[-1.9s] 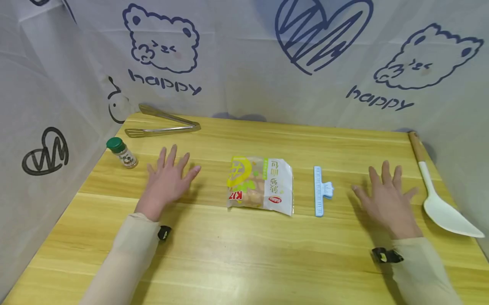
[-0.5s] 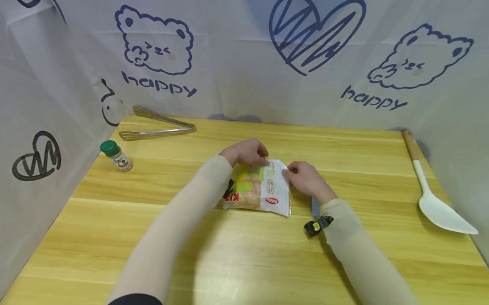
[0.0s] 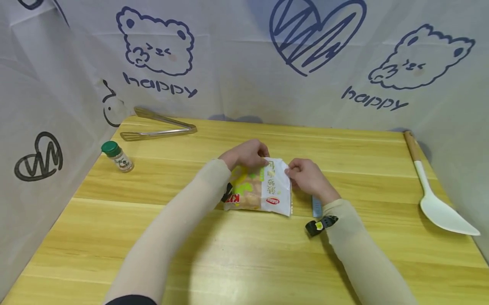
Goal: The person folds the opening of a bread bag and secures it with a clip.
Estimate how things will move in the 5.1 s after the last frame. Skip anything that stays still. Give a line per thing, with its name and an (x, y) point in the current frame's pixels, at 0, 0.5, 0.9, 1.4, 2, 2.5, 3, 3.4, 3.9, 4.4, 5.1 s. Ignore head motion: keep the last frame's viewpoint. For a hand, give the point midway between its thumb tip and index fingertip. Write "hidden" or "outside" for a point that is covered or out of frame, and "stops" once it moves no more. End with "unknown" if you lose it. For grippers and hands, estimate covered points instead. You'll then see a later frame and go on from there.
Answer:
white and yellow bread bag: (260, 186) (266, 183) (269, 176) (274, 173) (277, 176) (277, 180) (278, 179) (279, 177) (279, 177) (280, 178) (285, 175)
left hand: (265, 162) (269, 158) (270, 154) (272, 149) (273, 150) (274, 152) (275, 154) (276, 154) (276, 153) (278, 157) (285, 159)
right hand: (282, 171) (287, 162) (290, 155) (290, 150) (292, 151) (296, 157) (293, 153) (290, 156) stops

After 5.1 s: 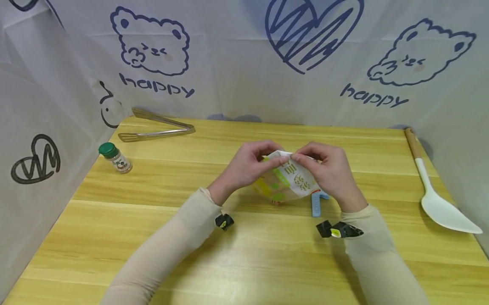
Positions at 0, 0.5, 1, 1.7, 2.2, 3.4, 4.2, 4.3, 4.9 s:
light blue bag clip: (317, 194) (317, 194) (317, 194) (317, 194) (317, 194) (339, 170) (333, 172) stops
right hand: (289, 157) (292, 157) (293, 157) (294, 158) (324, 176) (341, 160) (334, 161) stops

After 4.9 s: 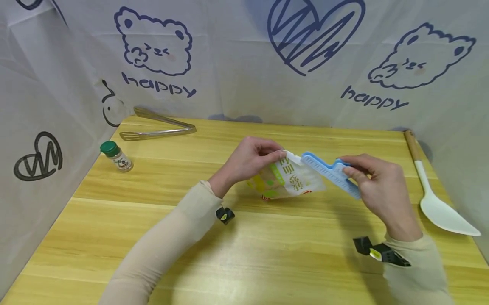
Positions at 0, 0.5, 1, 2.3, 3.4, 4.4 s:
light blue bag clip: (333, 173) (334, 173) (329, 172) (314, 171) (310, 167) (306, 165)
right hand: (335, 162) (336, 163) (332, 161) (318, 159) (314, 156) (311, 154)

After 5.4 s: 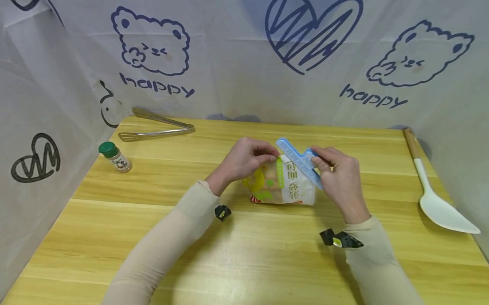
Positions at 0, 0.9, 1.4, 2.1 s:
left hand: (274, 158) (262, 157) (251, 153) (255, 155)

